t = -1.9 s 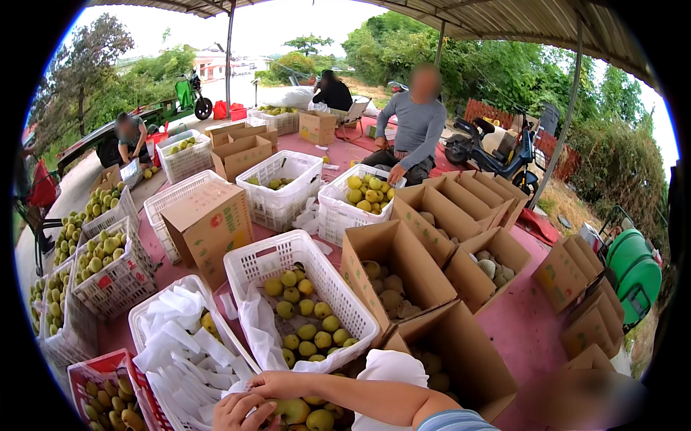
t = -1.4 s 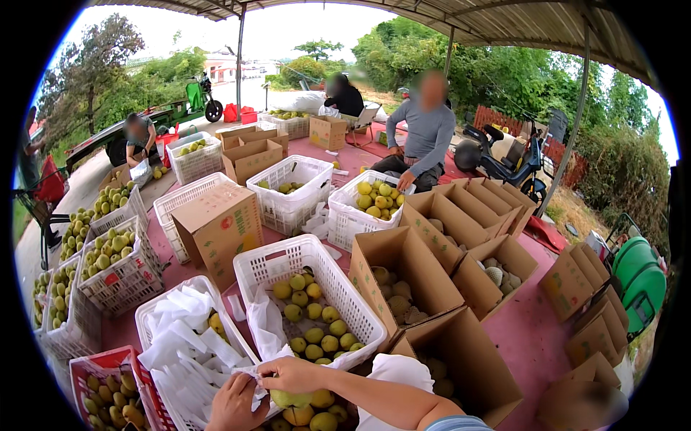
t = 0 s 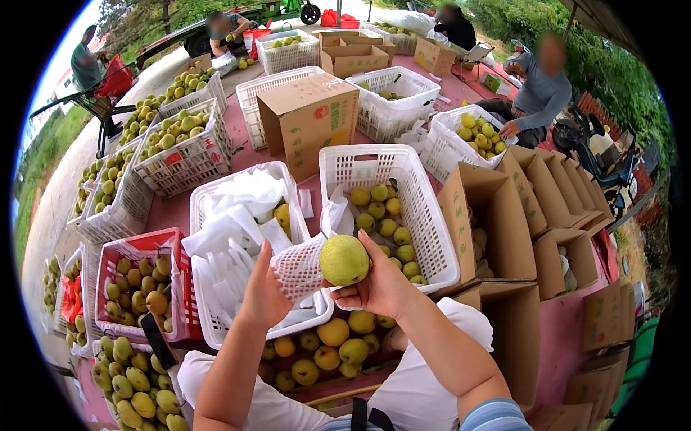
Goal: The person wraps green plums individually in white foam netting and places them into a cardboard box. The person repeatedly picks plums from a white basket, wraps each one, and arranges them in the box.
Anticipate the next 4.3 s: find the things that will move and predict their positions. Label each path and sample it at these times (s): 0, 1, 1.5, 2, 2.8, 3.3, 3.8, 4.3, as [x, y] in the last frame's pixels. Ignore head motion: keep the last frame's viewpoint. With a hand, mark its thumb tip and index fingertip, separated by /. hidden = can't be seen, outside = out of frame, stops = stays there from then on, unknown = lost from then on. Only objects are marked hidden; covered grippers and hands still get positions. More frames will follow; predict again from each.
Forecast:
green round fruit: [344, 260] [330, 319] [319, 283] [321, 291] [492, 239] hidden hidden hidden
white foam net sleeve: [299, 268] [352, 294] [337, 265] [316, 289] [493, 238] hidden hidden hidden
white foam net sleeve: hidden hidden hidden hidden hidden [281, 244] [277, 242] [298, 260]
left hand: [267, 242]/[311, 248] [291, 319]/[328, 287] [307, 280]/[309, 256] [303, 281]/[315, 268] [260, 278]/[275, 273] [215, 271]/[215, 262] [178, 249]/[176, 243] [284, 266]/[288, 254]
right hand: [362, 235]/[329, 258] [319, 278]/[296, 282] [353, 248]/[350, 249] [328, 317]/[308, 273] [498, 221]/[492, 228] [486, 216]/[484, 216] [296, 262]/[292, 248] [309, 255]/[315, 248]

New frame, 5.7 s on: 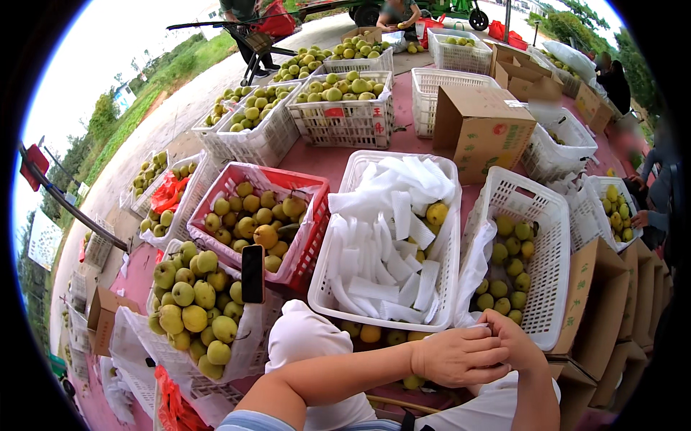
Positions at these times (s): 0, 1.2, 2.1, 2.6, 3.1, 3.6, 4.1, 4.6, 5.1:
green round fruit: [498, 253] [498, 253] [498, 253] [497, 256] [527, 251] [486, 306] [485, 358] [480, 290] [487, 307]
white foam net sleeve: [483, 328] [480, 293] [412, 258] [375, 284] [457, 257] [494, 274] [503, 330] [486, 281] [477, 303]
left hand: [491, 362]/[510, 348] [441, 313]/[452, 307] [392, 273]/[395, 263] [356, 296]/[355, 295] [461, 274]/[459, 257] [470, 323]/[483, 272] [448, 371]/[492, 322] [475, 296]/[469, 256] [463, 293]/[475, 274]
right hand: [478, 340]/[482, 329] [464, 311]/[471, 302] [507, 269]/[508, 271] [491, 263]/[505, 250] [536, 249]/[512, 239] [542, 276]/[530, 261] [487, 295]/[467, 313] [488, 308]/[496, 300] [479, 331]/[503, 275]

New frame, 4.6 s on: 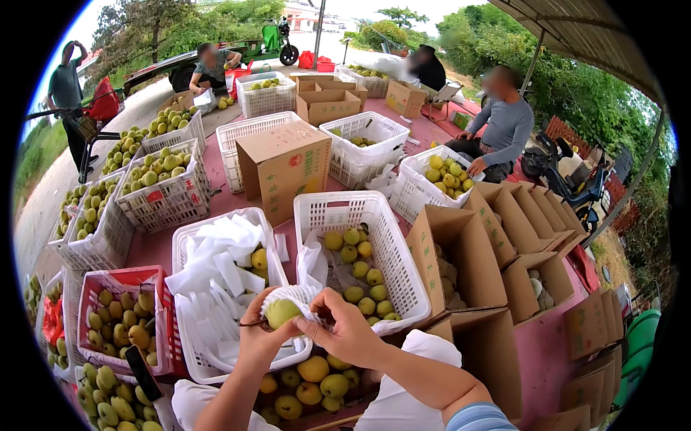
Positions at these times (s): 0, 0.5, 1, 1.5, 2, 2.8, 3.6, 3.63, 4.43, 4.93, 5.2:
green round fruit: [285, 314] [305, 322] [322, 327] [461, 270] hidden hidden hidden hidden hidden hidden hidden
white foam net sleeve: [296, 303] [307, 322] [327, 327] [462, 270] hidden hidden hidden hidden hidden hidden hidden
white foam net sleeve: hidden hidden hidden hidden [293, 305] [247, 288] [313, 301] [315, 301] [309, 336] [297, 358] [280, 327]
left hand: [294, 318]/[278, 288] [287, 319]/[296, 299] [318, 341]/[311, 312] [268, 314]/[273, 305] [186, 267]/[200, 255] [188, 279]/[189, 272] [273, 311]/[289, 299] [274, 311]/[291, 298] [322, 362]/[329, 344] [306, 393]/[298, 386] [283, 372]/[277, 371]
right hand: [304, 324]/[311, 314] [324, 343]/[306, 292] [340, 342]/[324, 312] [461, 258]/[460, 264] [423, 218]/[422, 217] [262, 275]/[269, 267] [277, 331]/[290, 307] [278, 331]/[291, 306] [297, 353]/[295, 347] [291, 356]/[292, 349] [271, 351]/[270, 340]

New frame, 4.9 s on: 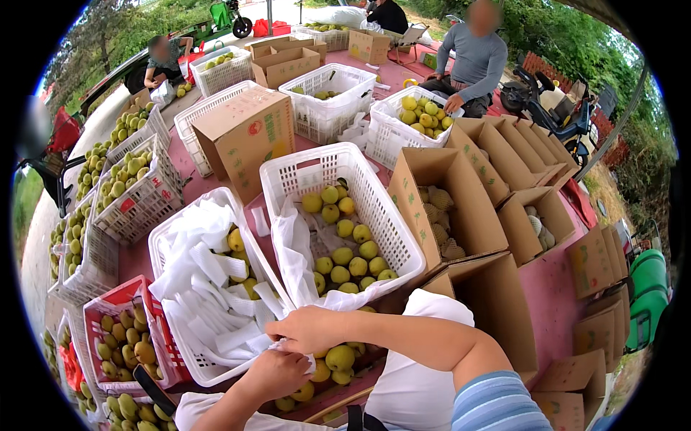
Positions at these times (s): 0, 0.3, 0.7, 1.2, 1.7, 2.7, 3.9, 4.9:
green round fruit: [348, 290] [348, 290] [348, 290] [348, 290] [346, 291] [277, 307] [273, 325] [351, 264]
white foam net sleeve: [283, 347] [260, 315] [250, 349] [257, 333] [254, 339] [244, 300] [300, 304] [357, 266]
left hand: [306, 378]/[297, 372] [279, 359]/[273, 359] [258, 368]/[247, 370] [272, 356]/[266, 337] [282, 365]/[267, 340] [308, 337]/[271, 280] [244, 331]/[285, 296] [271, 322]/[291, 288]
right hand: [279, 345]/[280, 335] [258, 343]/[255, 331] [356, 232]/[357, 231] [365, 253]/[369, 243] [355, 298]/[342, 292] [291, 273]/[294, 297] [289, 277]/[272, 291] [351, 273]/[348, 237]

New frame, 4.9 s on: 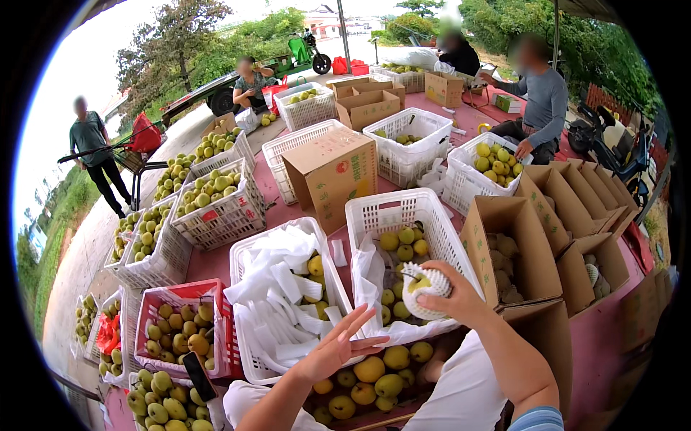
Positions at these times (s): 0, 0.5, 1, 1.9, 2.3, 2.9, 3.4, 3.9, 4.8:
green round fruit: [423, 291] [515, 281] hidden hidden hidden hidden hidden hidden hidden
white foam net sleeve: [428, 292] [517, 278] hidden hidden hidden hidden hidden hidden hidden
white foam net sleeve: hidden hidden hidden [331, 313] [356, 326] [372, 315] [375, 345] [372, 336] [321, 336]
left hand: [346, 332]/[367, 308] [323, 320]/[333, 319] [229, 288]/[234, 281] [322, 322]/[318, 303] [354, 346]/[356, 313] [361, 330]/[364, 310] [393, 369]/[395, 357] [381, 359]/[376, 350] [334, 346]/[336, 329]
right hand: [421, 301]/[423, 270] [521, 263]/[516, 267] [460, 230]/[461, 226] [335, 315]/[342, 303] [346, 343]/[350, 320] [373, 324]/[378, 299] [371, 355]/[369, 348] [369, 333]/[372, 323] [413, 301]/[408, 299]

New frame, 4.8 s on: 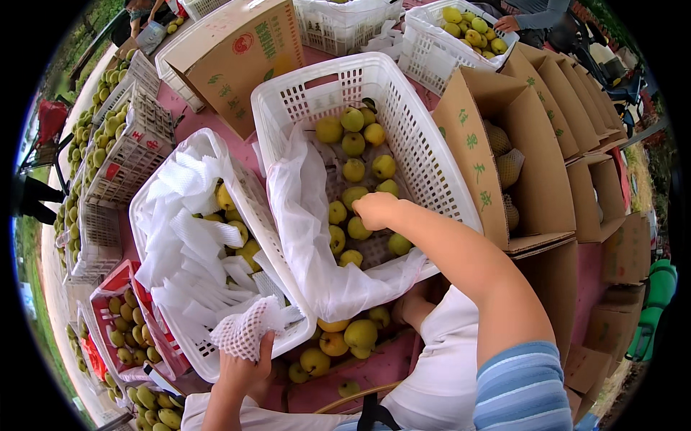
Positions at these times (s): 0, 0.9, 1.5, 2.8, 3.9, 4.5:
green round fruit: [425, 236] [425, 236] [420, 235] outside [236, 425] [282, 387]
white foam net sleeve: [247, 329] [243, 334] [243, 331] [319, 376] [260, 352] [296, 334]
left hand: [270, 335]/[263, 311] [268, 345]/[254, 324] [271, 341]/[250, 313] outside/[329, 379] [272, 354]/[243, 297] [293, 346]/[278, 286]
right hand: [369, 219]/[363, 214] [370, 202]/[363, 196] [422, 249]/[417, 217] [268, 334]/[266, 356] [266, 416]/[262, 387] [319, 372]/[266, 335]

